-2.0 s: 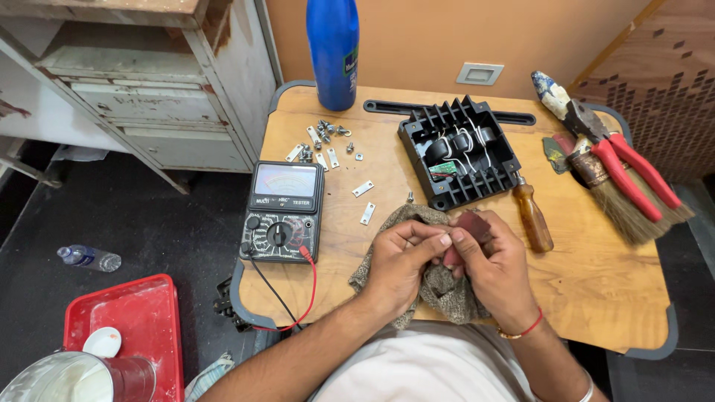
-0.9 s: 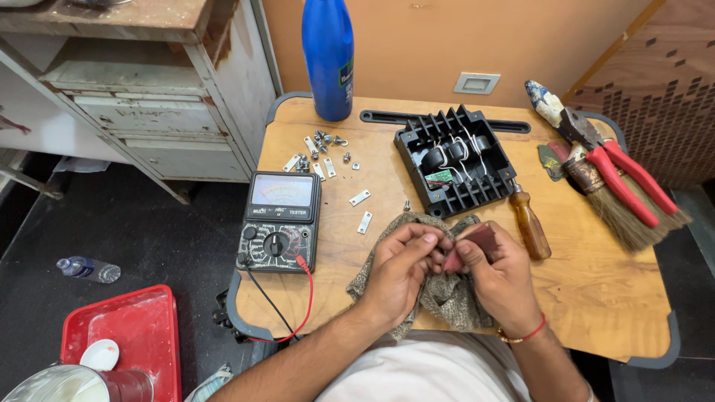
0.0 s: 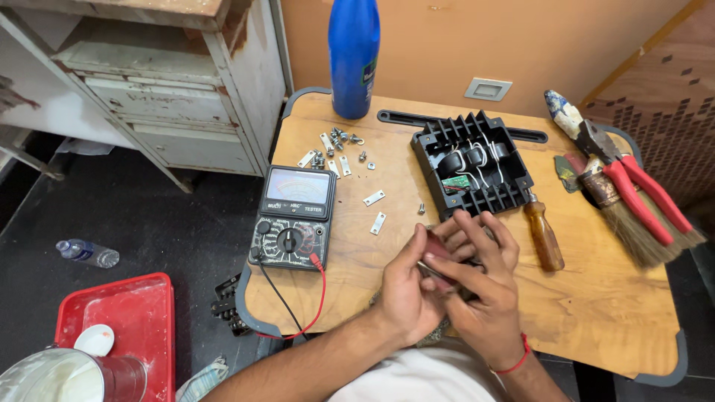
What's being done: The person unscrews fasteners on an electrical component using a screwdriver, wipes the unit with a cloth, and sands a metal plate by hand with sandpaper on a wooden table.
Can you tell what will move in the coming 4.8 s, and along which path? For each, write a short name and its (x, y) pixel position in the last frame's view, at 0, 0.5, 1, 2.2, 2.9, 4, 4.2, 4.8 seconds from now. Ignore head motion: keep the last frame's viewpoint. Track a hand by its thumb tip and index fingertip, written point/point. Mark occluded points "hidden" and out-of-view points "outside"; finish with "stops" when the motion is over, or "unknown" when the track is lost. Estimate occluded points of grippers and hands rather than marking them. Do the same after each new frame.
reddish-brown sandpaper piece: (437, 255) (428, 251) (429, 256) (435, 259) (443, 271) (443, 265) (438, 272) (437, 273)
left hand: (412, 223)/(468, 218) (409, 216)/(460, 227) (389, 211)/(471, 209) (372, 212)/(475, 222) (380, 218)/(490, 236) (376, 218)/(484, 233) (376, 218)/(486, 236) (378, 217)/(482, 230)
right hand: (432, 280)/(430, 256) (438, 289)/(432, 272) (439, 284)/(425, 262) (436, 278)/(445, 253) (447, 268)/(460, 246) (434, 292)/(447, 270) (434, 288)/(448, 268) (435, 284)/(450, 268)

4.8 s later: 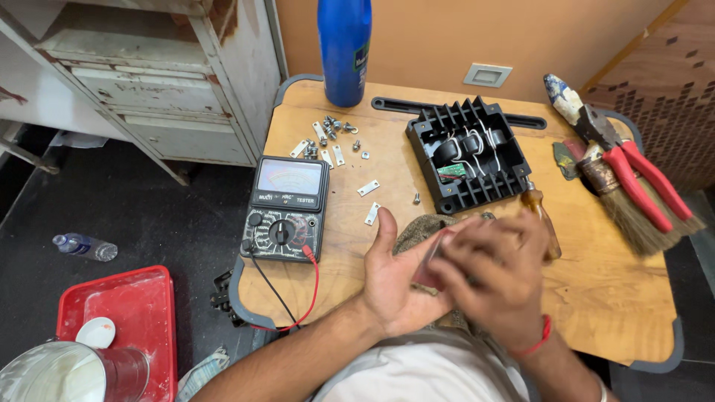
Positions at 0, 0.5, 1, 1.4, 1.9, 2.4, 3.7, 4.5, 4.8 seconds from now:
reddish-brown sandpaper piece: (432, 261) (436, 260) (442, 254) (441, 258) (442, 252) (449, 245) (455, 241) (456, 232) (448, 235)
left hand: (371, 206)/(478, 217) (373, 207)/(480, 215) (373, 212)/(477, 213) (373, 212)/(476, 211) (376, 210)/(479, 210) (375, 211)/(480, 212) (375, 215)/(475, 210) (377, 220)/(470, 213) (413, 220)/(471, 215)
right hand: (431, 273)/(445, 256) (441, 264)/(455, 245) (428, 280)/(443, 262) (441, 264)/(457, 242) (445, 260)/(458, 239) (442, 267)/(453, 245) (447, 267)/(459, 249) (446, 258)/(456, 241) (441, 275)/(453, 246)

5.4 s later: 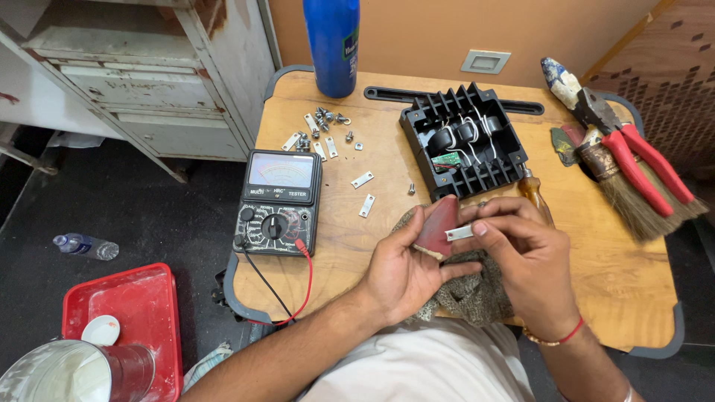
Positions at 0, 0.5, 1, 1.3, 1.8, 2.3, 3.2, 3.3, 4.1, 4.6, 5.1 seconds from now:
reddish-brown sandpaper piece: (437, 227) (438, 251) (434, 247) (425, 245) (422, 248) (434, 254) (426, 239) (423, 249) (426, 240) (428, 250) (432, 246)
small metal plate with two holes: (459, 233) (440, 251) (432, 255) (426, 247) (423, 245) (443, 243) (414, 263) (420, 252) (414, 262) (438, 233) (435, 242)
left hand: (415, 205)/(460, 200) (416, 208)/(466, 220) (407, 207)/(458, 218) (399, 200)/(451, 211) (395, 198)/(455, 211) (387, 198)/(483, 214) (383, 202)/(457, 194) (379, 202)/(458, 196) (365, 202)/(455, 186) (369, 203)/(460, 190) (367, 202)/(463, 190)
right hand: (479, 229)/(470, 228) (463, 226)/(469, 216) (444, 295)/(437, 260) (441, 303)/(426, 261) (432, 303)/(424, 252) (454, 321)/(435, 271) (422, 275)/(425, 258) (429, 260)/(434, 245) (424, 271)/(428, 256) (439, 250)/(446, 235) (438, 254)/(444, 242)

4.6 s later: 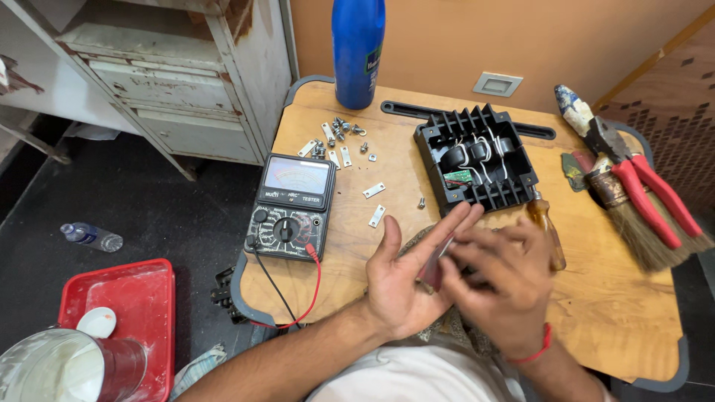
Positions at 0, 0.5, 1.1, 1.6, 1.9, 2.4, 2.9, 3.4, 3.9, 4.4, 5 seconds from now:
reddish-brown sandpaper piece: (436, 265) (440, 262) (439, 262) (450, 250) (452, 250) (459, 239) (461, 236) (466, 234) (465, 232) (467, 231) (494, 214)
small metal plate with two holes: (446, 249) (443, 257) (438, 262) (440, 258) (441, 256) (443, 252) (449, 250) (477, 223) (467, 231) (468, 230) (472, 229)
left hand: (380, 215)/(470, 208) (378, 214)/(473, 208) (378, 217)/(474, 213) (375, 213)/(468, 209) (377, 214)/(472, 209) (380, 212)/(469, 202) (419, 229)/(470, 207) (441, 261)/(472, 208) (448, 276)/(472, 210) stops
right hand: (446, 265)/(454, 252) (445, 270)/(452, 259) (443, 274)/(449, 263) (435, 282)/(442, 270) (442, 275)/(449, 266) (443, 262)/(453, 252) (450, 262)/(464, 256) (471, 240)/(479, 234) (468, 247)/(476, 240) (465, 247)/(475, 242) (465, 244)/(478, 236)

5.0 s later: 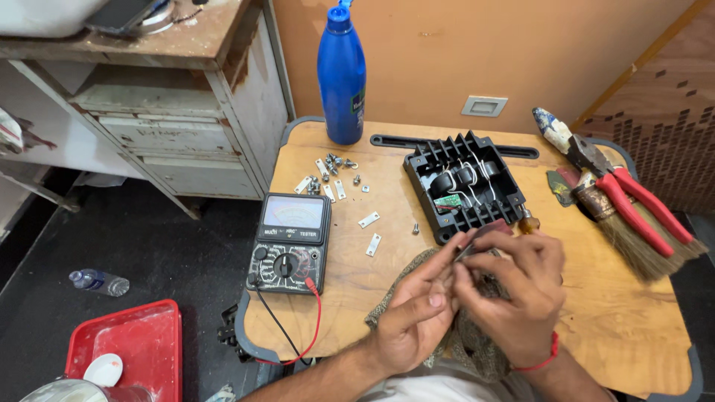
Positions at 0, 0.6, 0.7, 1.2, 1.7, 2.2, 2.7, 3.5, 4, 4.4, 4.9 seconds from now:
reddish-brown sandpaper piece: (481, 237) (460, 254) (456, 255) (456, 261) (456, 257) (457, 255) (456, 255) (458, 260) (462, 262) (470, 271) (475, 281)
small metal plate with two holes: (464, 251) (480, 242) (470, 246) (478, 243) (470, 251) (462, 257) (475, 250) (469, 258) (474, 262) (485, 257) (466, 270)
left hand: (438, 298)/(467, 234) (435, 260)/(443, 265) (433, 259)/(436, 266) (434, 265)/(433, 272) (435, 264)/(434, 269) (434, 265)/(433, 271) (432, 261)/(432, 271) (435, 261)/(436, 270) (445, 264)/(443, 267) (449, 266)/(443, 260) (458, 279)/(462, 280)
right hand: (459, 266)/(470, 258) (475, 254)/(486, 249) (462, 264)/(474, 258) (469, 261)/(479, 255) (466, 264)/(477, 260) (464, 268)/(476, 264) (481, 264)/(497, 258) (492, 251)/(505, 250) (495, 253)/(510, 253) (504, 249)/(519, 250) (479, 260)/(489, 255)

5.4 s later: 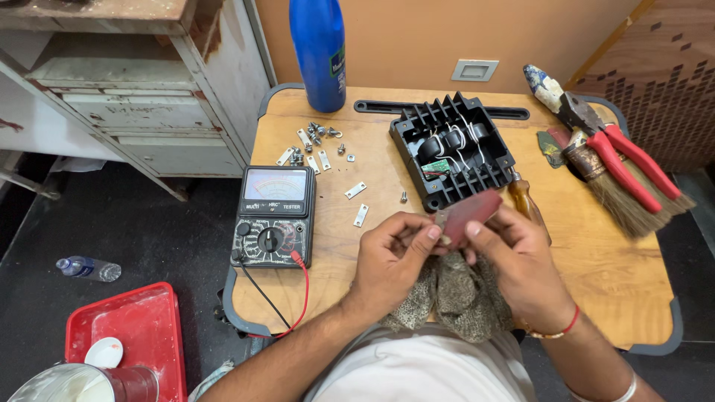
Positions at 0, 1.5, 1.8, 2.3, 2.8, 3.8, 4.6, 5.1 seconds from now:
reddish-brown sandpaper piece: (469, 216) (474, 238) (472, 257) (473, 262) (473, 264) (483, 261) (485, 263) (487, 248)
small metal plate with two holes: (440, 231) (457, 239) (446, 228) (453, 234) (452, 234) (446, 236) stops
left hand: (432, 232)/(438, 230) (448, 262)/(454, 252) (439, 249)/(443, 243) (442, 250)/(444, 247) stops
right hand: (475, 225)/(461, 218) (476, 236)/(476, 206) (459, 247)/(461, 227) (464, 245)/(461, 232) (461, 245)/(461, 232) (468, 249)/(460, 237) (468, 246)/(462, 234) (466, 242)/(462, 227)

